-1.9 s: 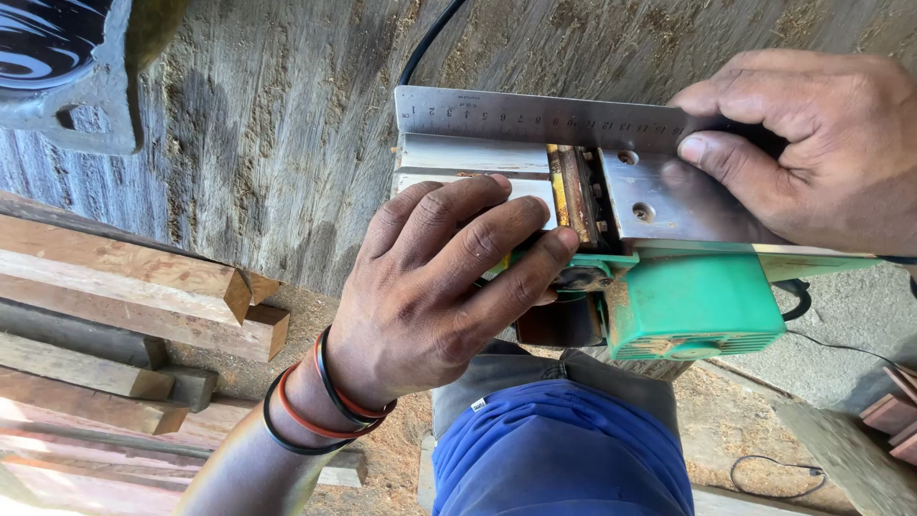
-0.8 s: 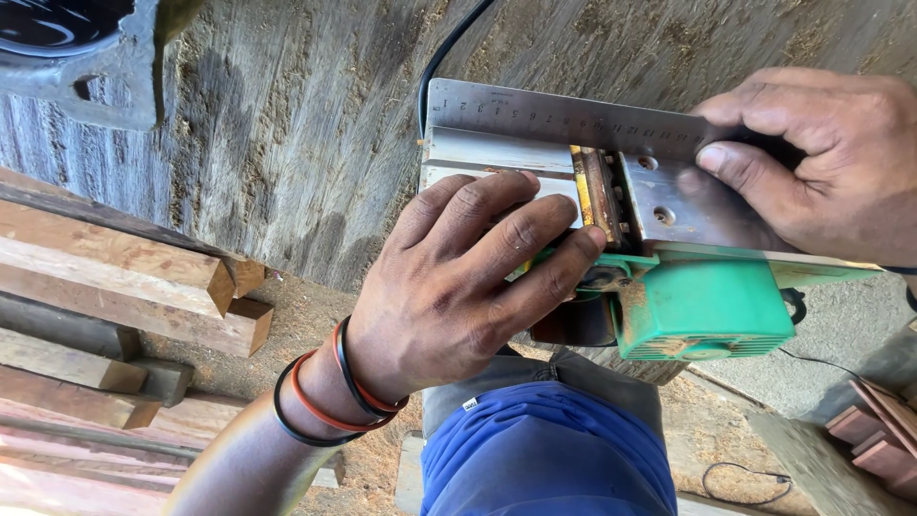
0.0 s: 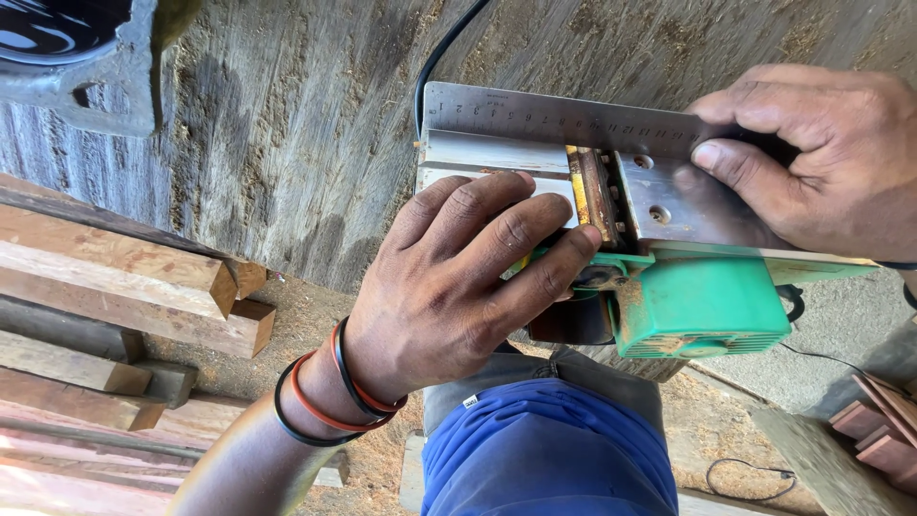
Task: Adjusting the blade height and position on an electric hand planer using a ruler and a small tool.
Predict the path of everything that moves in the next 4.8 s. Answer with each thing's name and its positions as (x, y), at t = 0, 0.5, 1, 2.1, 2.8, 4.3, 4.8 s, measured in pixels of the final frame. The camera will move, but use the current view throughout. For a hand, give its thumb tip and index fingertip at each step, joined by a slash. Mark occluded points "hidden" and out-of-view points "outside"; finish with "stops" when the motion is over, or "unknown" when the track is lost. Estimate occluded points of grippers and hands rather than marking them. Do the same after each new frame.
planer cutter drum with blade: (593, 192) (605, 223) hidden hidden hidden (600, 186) (595, 187)
left hand: (543, 286)/(596, 230) (567, 251)/(615, 96) (590, 192)/(618, 73) (587, 192)/(609, 74) (582, 204)/(607, 80) (574, 273)/(597, 224) (569, 269)/(593, 224)

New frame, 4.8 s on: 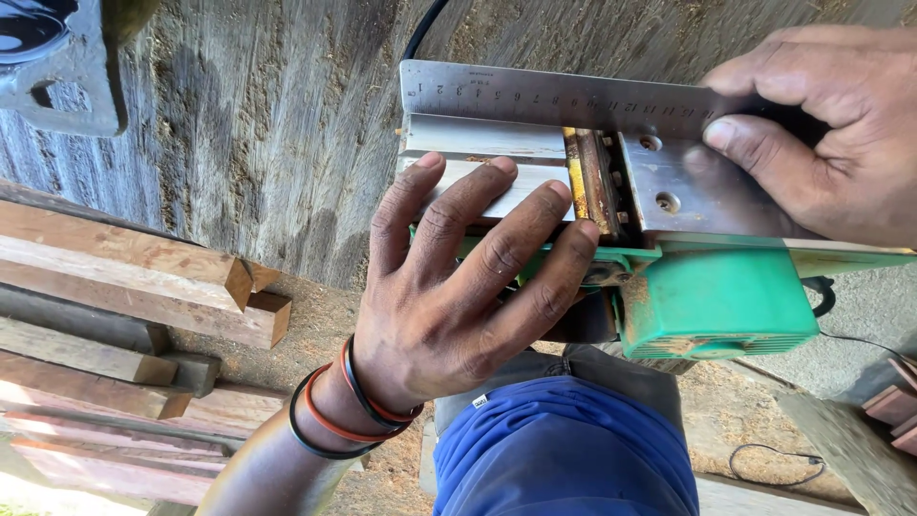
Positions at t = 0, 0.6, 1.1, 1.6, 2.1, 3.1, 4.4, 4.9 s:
steel try square ruler: (653, 107) (658, 105) (658, 101) (664, 100) (661, 197) (658, 191) (660, 193) (663, 184)
planer cutter drum with blade: (592, 179) (595, 178) (595, 177) (592, 179) (592, 233) stops
left hand: (564, 270)/(589, 222) (564, 274)/(593, 226) (563, 268)/(588, 227) (558, 270)/(587, 233) (554, 285)/(572, 248) (549, 290)/(570, 252) (541, 291)/(569, 248) (553, 284)/(566, 248)
right hand: (714, 121)/(704, 103) (724, 128)/(708, 104) (721, 121)/(704, 105) (731, 123)/(727, 106) (743, 224)/(730, 196) (743, 218)/(721, 195) (737, 218)/(713, 194) (743, 211)/(729, 190)

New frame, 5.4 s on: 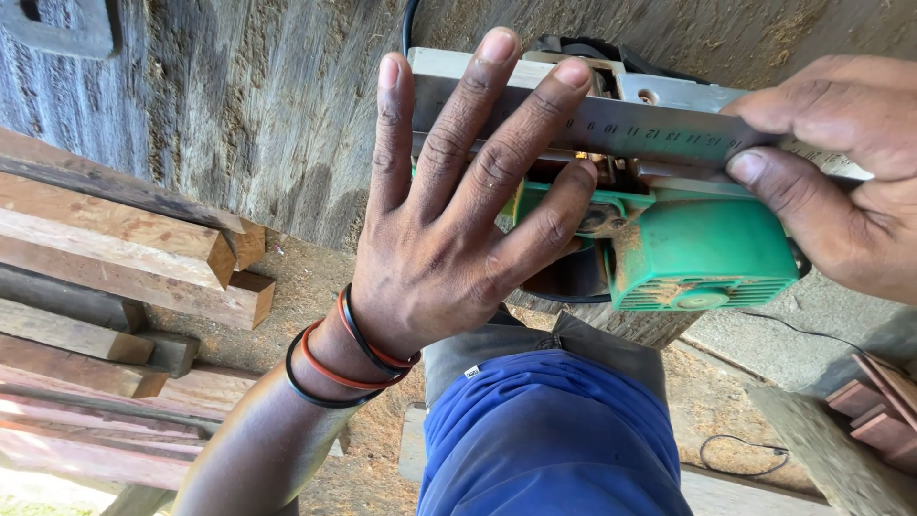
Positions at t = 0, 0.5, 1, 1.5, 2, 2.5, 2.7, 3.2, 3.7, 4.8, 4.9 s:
steel try square ruler: (668, 135) (669, 131) (668, 134) outside outside stops
T-handle socket wrench: hidden hidden hidden outside outside outside (676, 9) (650, 34) (658, 17) outside outside
planer cutter drum with blade: (599, 163) (593, 164) (599, 162) (629, 78) (645, 59) (614, 41) stops
left hand: (561, 215)/(575, 170) (554, 212)/(573, 173) (571, 225)/(581, 169) (590, 217)/(679, 139) (599, 228)/(647, 158) (583, 208)/(599, 174) (589, 201)/(605, 176) (596, 205)/(605, 182) (586, 219)/(602, 191) (596, 206)/(604, 189) (595, 203)/(604, 187)
right hand: (741, 154)/(719, 129) (737, 148)/(724, 118) (738, 152)/(728, 117) outside outside (770, 59)/outside (686, 43)/(688, 31) (645, 18)/(702, 26) (667, 23)/(706, 0) (751, 63)/(681, 6) (749, 43)/outside

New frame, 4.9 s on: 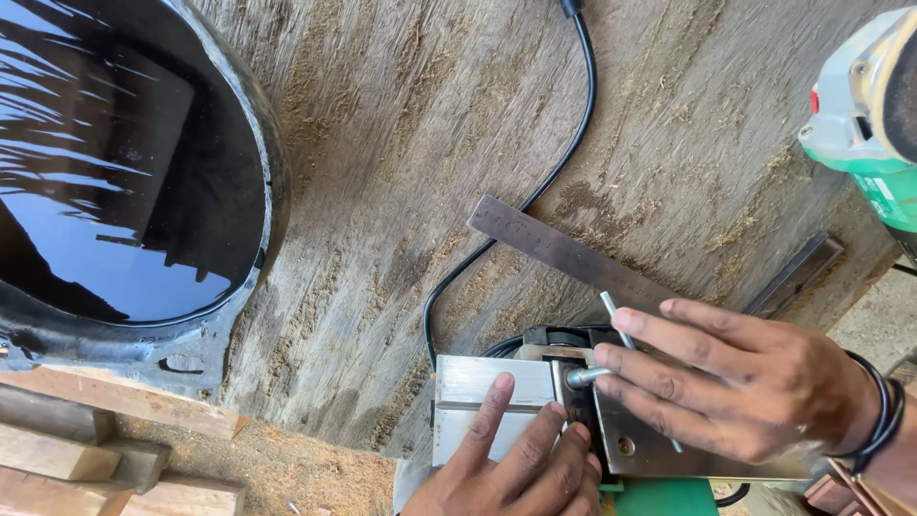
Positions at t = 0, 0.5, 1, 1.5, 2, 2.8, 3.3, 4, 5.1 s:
T-handle socket wrench: (602, 374) (595, 374) (601, 373) (607, 380) (681, 292) (593, 340) (599, 331) (582, 338) (628, 215)
left hand: (573, 477)/(578, 467) (572, 478)/(576, 465) (570, 483)/(578, 470) (569, 481)/(583, 464) (569, 484)/(583, 464) (571, 491)/(585, 452) (571, 489)/(587, 451) (571, 493)/(589, 452) (577, 491)/(606, 455)
right hand: (659, 408)/(610, 372) (660, 398)/(603, 367) (661, 387)/(605, 366) (672, 434)/(626, 390) (697, 338)/(670, 312) (594, 347)/(586, 311) (606, 331)/(596, 303) (589, 343)/(565, 303) (657, 318)/(681, 274)

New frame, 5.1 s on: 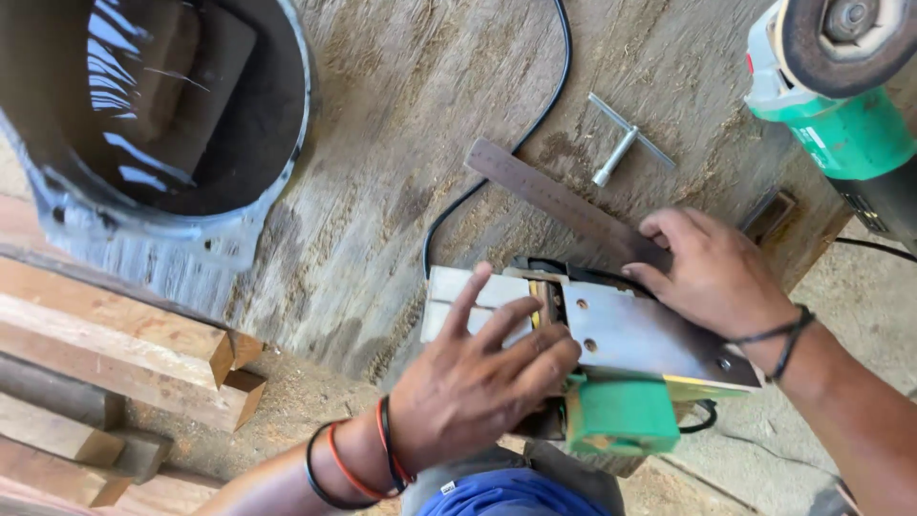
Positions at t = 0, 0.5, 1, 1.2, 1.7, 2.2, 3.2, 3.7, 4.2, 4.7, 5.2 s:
steel try square ruler: (609, 234) (595, 255) (577, 274) (575, 265) stops
planer cutter drum with blade: (546, 311) (546, 335) (536, 316) stops
left hand: (545, 387)/(571, 346) (534, 409)/(542, 358) (520, 391)/(530, 341) (523, 387)/(532, 336) (526, 385)/(534, 333) (526, 383)/(533, 333) (522, 382)/(539, 336) (523, 377)/(539, 332) (534, 376)/(540, 329) stops
right hand: (629, 269)/(651, 231) (644, 279)/(634, 248) (621, 291)/(618, 266) (621, 287)/(617, 262) (618, 285)/(613, 262) (618, 284)/(612, 262) (615, 285)/(610, 265) (613, 281)/(608, 268) (618, 280)/(607, 268) (621, 280)/(606, 274) (619, 280)/(607, 266)

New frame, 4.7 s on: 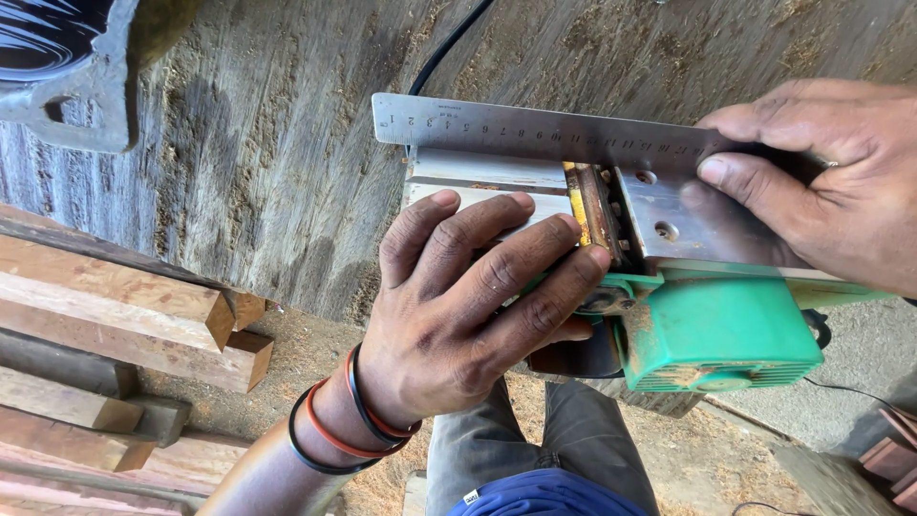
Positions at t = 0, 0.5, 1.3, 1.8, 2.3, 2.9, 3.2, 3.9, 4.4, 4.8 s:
steel try square ruler: (633, 145) (632, 147) (632, 143) (633, 151) (638, 151) (648, 142) stops
left hand: (571, 321)/(601, 251) (579, 320)/(598, 251) (578, 330)/(596, 253) (574, 334)/(592, 258) (574, 337)/(597, 257) (596, 327)/(610, 256) (587, 324)/(613, 252) (599, 324)/(609, 249) (596, 325)/(611, 251) (593, 330)/(606, 255)
right hand: (712, 164)/(686, 157) (709, 163)/(689, 143) (708, 170)/(705, 134) (707, 175)/(700, 141) (704, 179)/(694, 144) (734, 159)/(715, 131) (731, 159)/(711, 131) (734, 164)/(713, 132) (731, 169)/(718, 132) (732, 173)/(714, 135)

